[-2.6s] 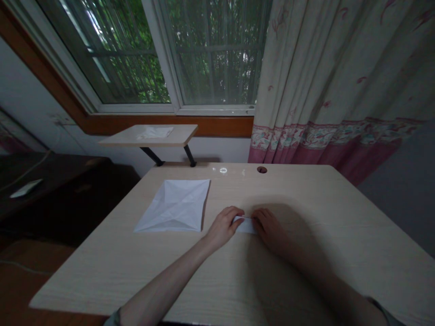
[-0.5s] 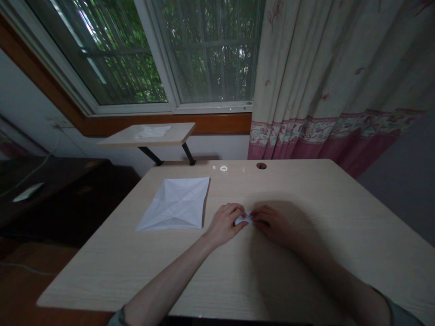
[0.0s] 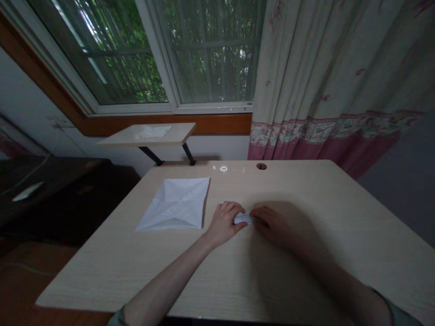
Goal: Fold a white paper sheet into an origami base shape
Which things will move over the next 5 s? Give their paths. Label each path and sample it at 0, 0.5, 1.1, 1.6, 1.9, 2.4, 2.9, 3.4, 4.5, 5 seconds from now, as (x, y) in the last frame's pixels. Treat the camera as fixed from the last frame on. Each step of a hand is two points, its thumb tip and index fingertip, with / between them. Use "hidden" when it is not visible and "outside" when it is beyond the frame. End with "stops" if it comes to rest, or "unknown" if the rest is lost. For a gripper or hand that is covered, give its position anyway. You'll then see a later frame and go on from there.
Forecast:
left hand: (247, 224)/(245, 214) (249, 228)/(246, 217) (247, 222)/(246, 216) (245, 219)/(247, 213) (240, 216)/(246, 212) (242, 216)/(245, 209) (238, 215)/(240, 200) (241, 212)/(239, 206) (242, 224)/(247, 216) (243, 222)/(245, 222)

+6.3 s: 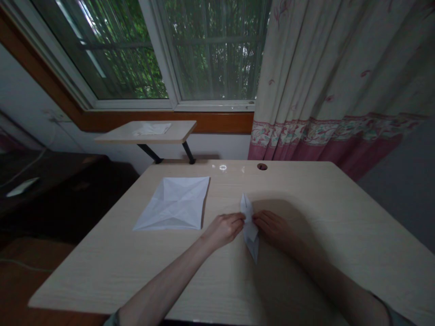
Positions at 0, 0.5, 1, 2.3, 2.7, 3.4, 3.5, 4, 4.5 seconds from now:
left hand: (242, 225)/(243, 227) (243, 227)/(245, 223) (244, 220)/(244, 221) (246, 219)/(248, 208) stops
right hand: (259, 224)/(252, 225) (259, 224)/(249, 224) (258, 216)/(253, 219) (257, 219)/(248, 209) (258, 218)/(249, 207) (261, 220)/(251, 208) (261, 220)/(251, 208) (258, 215)/(256, 206) (257, 214)/(256, 219)

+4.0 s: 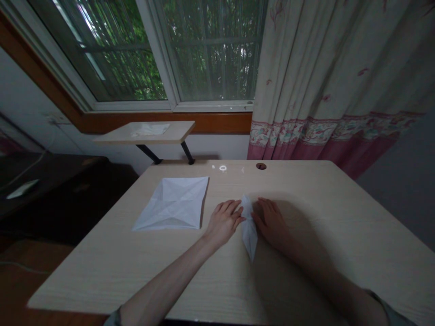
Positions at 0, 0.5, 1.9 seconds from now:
narrow folded white paper: (249, 226) (251, 225) (248, 207)
left hand: (244, 219)/(244, 209) (246, 220)/(246, 209) (236, 215)/(244, 209)
right hand: (257, 214)/(256, 205) (256, 213)/(255, 218) (260, 215)/(254, 210)

